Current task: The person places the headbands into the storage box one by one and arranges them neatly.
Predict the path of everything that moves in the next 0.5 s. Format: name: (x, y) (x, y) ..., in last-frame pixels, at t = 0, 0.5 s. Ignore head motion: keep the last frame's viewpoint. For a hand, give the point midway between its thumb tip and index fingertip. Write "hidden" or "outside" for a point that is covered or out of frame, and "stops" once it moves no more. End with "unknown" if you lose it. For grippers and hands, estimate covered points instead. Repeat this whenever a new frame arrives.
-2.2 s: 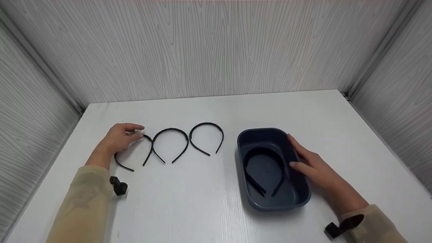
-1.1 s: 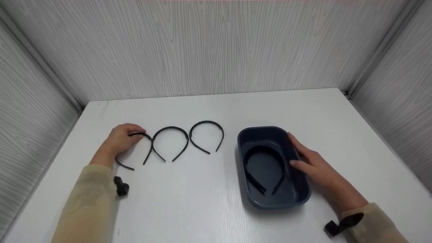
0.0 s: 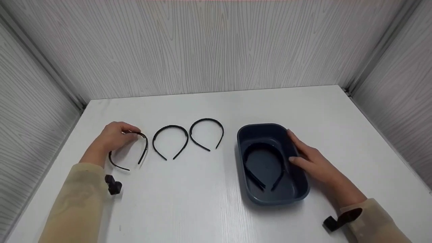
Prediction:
black headband: (128, 150) (137, 148)
left hand: (136, 130) (145, 128)

